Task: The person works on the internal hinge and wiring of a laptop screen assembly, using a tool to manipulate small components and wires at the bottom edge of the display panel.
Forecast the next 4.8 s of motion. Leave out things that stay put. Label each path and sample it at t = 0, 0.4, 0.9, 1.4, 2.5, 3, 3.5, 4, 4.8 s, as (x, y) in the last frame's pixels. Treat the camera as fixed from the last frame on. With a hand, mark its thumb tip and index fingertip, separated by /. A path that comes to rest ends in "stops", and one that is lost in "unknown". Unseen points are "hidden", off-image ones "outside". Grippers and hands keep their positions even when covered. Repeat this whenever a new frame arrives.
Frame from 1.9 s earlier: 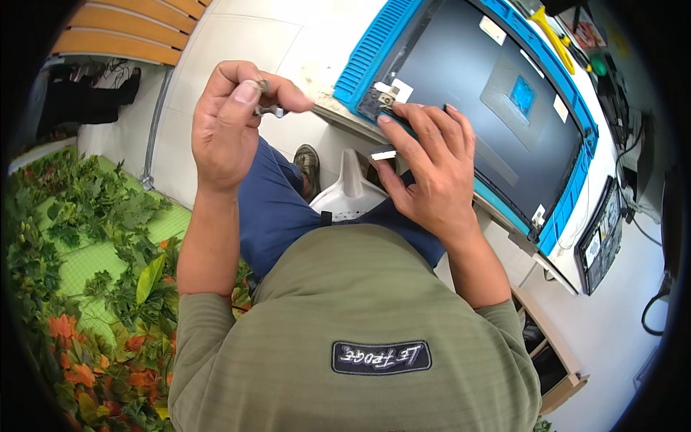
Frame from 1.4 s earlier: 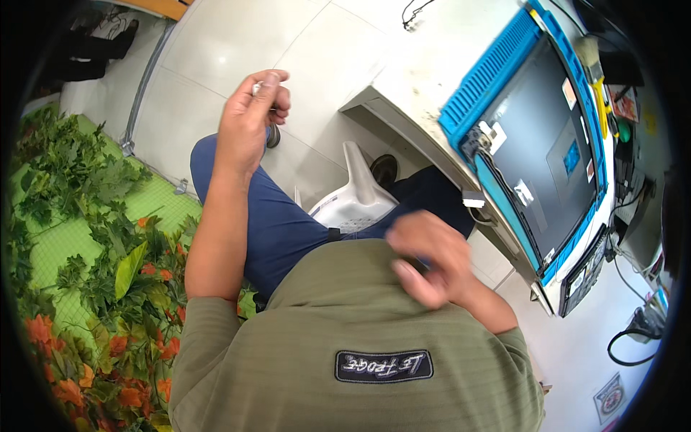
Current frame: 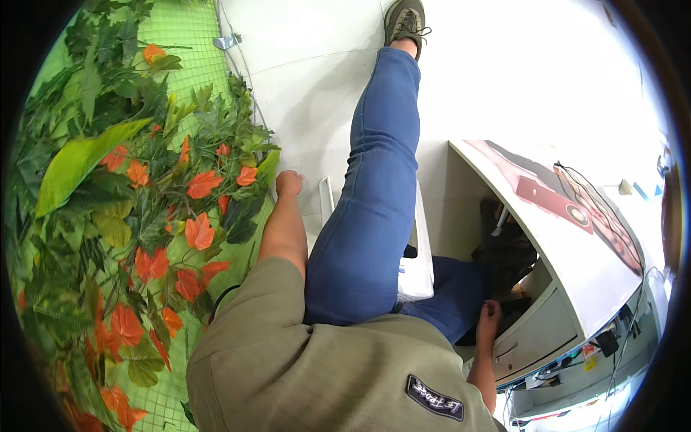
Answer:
metal laptop hinge: hidden hidden hidden hidden hidden hidden (497, 406) (525, 394) (534, 384)
left hand: (302, 174)/(295, 174) (303, 172)/(295, 174) (298, 169)/(295, 174) (307, 108)/(309, 120) (587, 339)/(591, 331) (589, 314)/(592, 309) (568, 379)/(568, 379) (529, 389)/(534, 393) (531, 389)/(544, 375)
right hand: (485, 305)/(486, 301) (477, 313)/(481, 305) (477, 312)/(482, 303) (467, 305)/(473, 298) (439, 318)/(443, 313) (456, 354)/(454, 348) (512, 405)/(514, 395) (521, 404)/(534, 382) (526, 390)/(523, 384)

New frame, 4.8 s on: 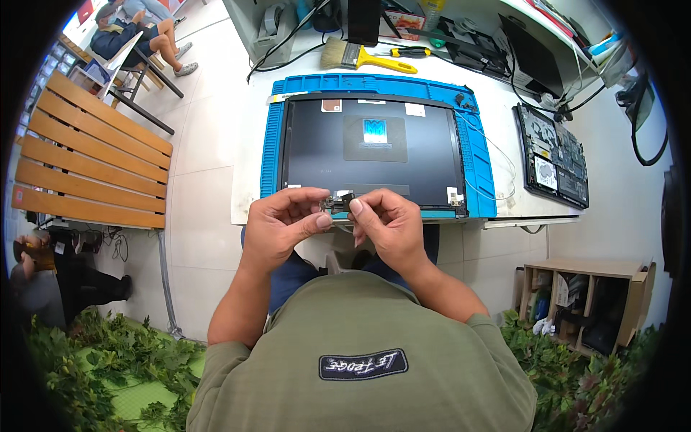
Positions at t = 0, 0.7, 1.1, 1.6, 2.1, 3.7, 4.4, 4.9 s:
metal laptop hinge: (337, 202) (335, 202) (261, 186) (278, 213) (285, 212) (280, 206) (273, 198) (281, 195)
left hand: (324, 218)/(322, 194) (314, 202)/(320, 191) (260, 180)/(260, 163) (280, 204)/(284, 178) (282, 231)/(286, 206) (275, 208)/(272, 192) (269, 192)/(268, 176) (275, 194)/(278, 184)
right hand: (352, 205)/(350, 212) (353, 203)/(345, 207) (346, 203)/(339, 199) (309, 210)/(308, 212) (295, 200)/(300, 213) (290, 193)/(287, 186) (289, 200)/(295, 203) (315, 206)/(316, 203)

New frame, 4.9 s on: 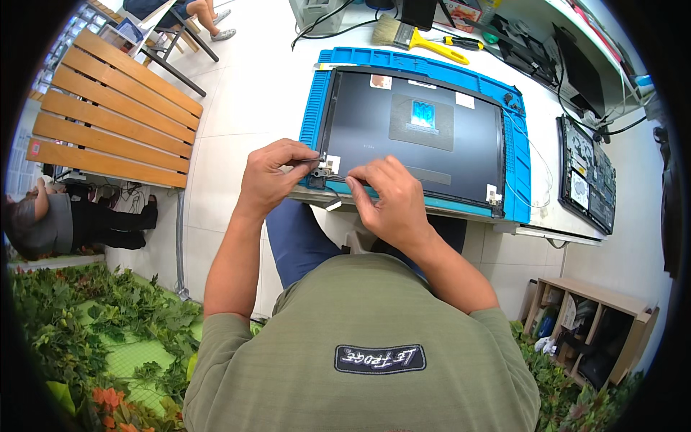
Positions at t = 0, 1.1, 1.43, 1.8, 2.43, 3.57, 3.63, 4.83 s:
metal laptop hinge: (321, 164) (348, 52) (341, 53) stops
metal laptop hinge: (513, 102) (510, 101) (508, 98) (518, 96) (454, 160) (324, 182) (324, 183) (320, 190)
left hand: (311, 163)/(315, 154) (328, 44)/(325, 45) (324, 47)/(313, 52) (309, 45)/(299, 45) (412, 170)/(444, 146) (305, 194)/(312, 185) (304, 195)/(312, 186) (304, 198)/(315, 180)
right hand: (352, 182)/(354, 178) (510, 107)/(511, 95) (504, 111)/(507, 95) (517, 97)/(517, 92) (459, 154)/(451, 142) (355, 183)/(353, 173) (353, 184)/(351, 175) (347, 182)/(332, 174)

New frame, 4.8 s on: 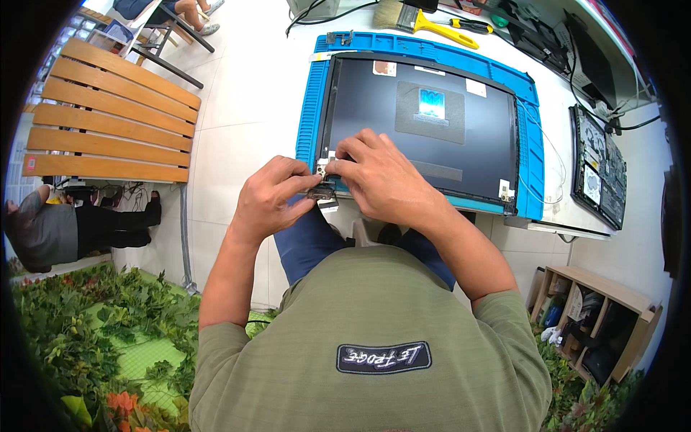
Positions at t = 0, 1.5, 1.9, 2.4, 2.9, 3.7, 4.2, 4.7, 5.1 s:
right hand: (351, 177)/(335, 170) (349, 196)/(341, 168) (345, 201)/(341, 183) (346, 197)/(344, 176) (345, 196)/(340, 175) (351, 201)/(327, 174) (352, 201)/(329, 174) (352, 201)/(328, 175) (351, 200)/(332, 168)

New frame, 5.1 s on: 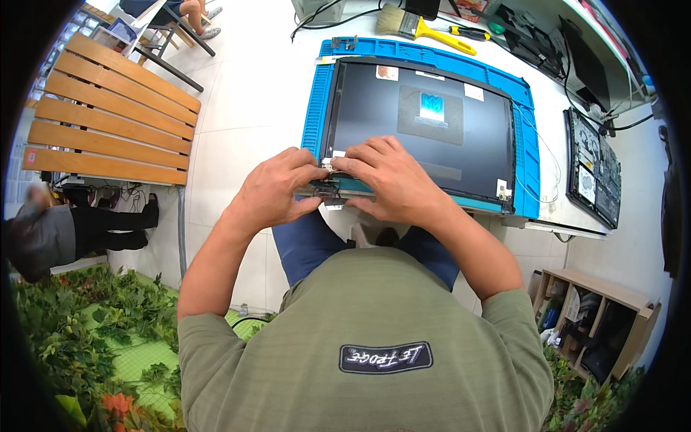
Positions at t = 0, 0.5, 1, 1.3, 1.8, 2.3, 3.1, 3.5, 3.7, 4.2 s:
left hand: (312, 197)/(322, 175) (313, 197)/(323, 172) (309, 203)/(325, 177) (310, 196)/(322, 176) (309, 197)/(322, 176) (305, 197)/(324, 175) (319, 171)/(308, 166) (318, 171)/(310, 166) (319, 170)/(311, 164) (322, 198)/(322, 178)

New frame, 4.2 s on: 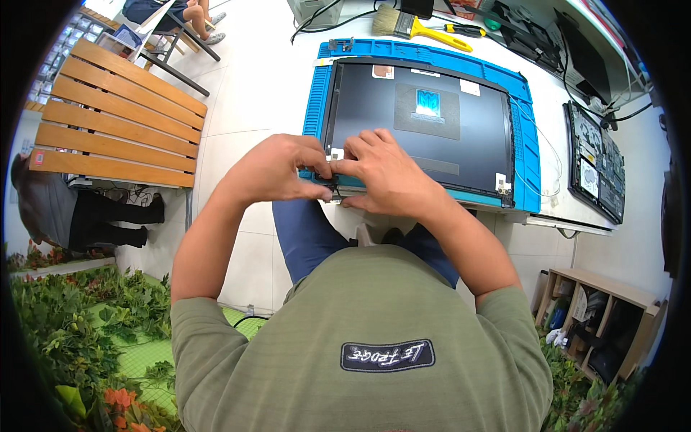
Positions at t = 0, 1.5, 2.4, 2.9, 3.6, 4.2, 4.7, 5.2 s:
metal laptop hinge: (327, 186) (328, 184) (311, 159) (300, 134) (324, 106) stops
black display cable with connector: (337, 200) (331, 200) (336, 202) (336, 198) (335, 200) (334, 204) (334, 193) (339, 156)
left hand: (321, 194)/(322, 174) (317, 191)/(312, 187) (303, 167)/(294, 164) (295, 142)/(288, 138) (308, 171)/(321, 164) (307, 186)/(325, 177) (300, 185)/(325, 175) (322, 183)/(323, 168)

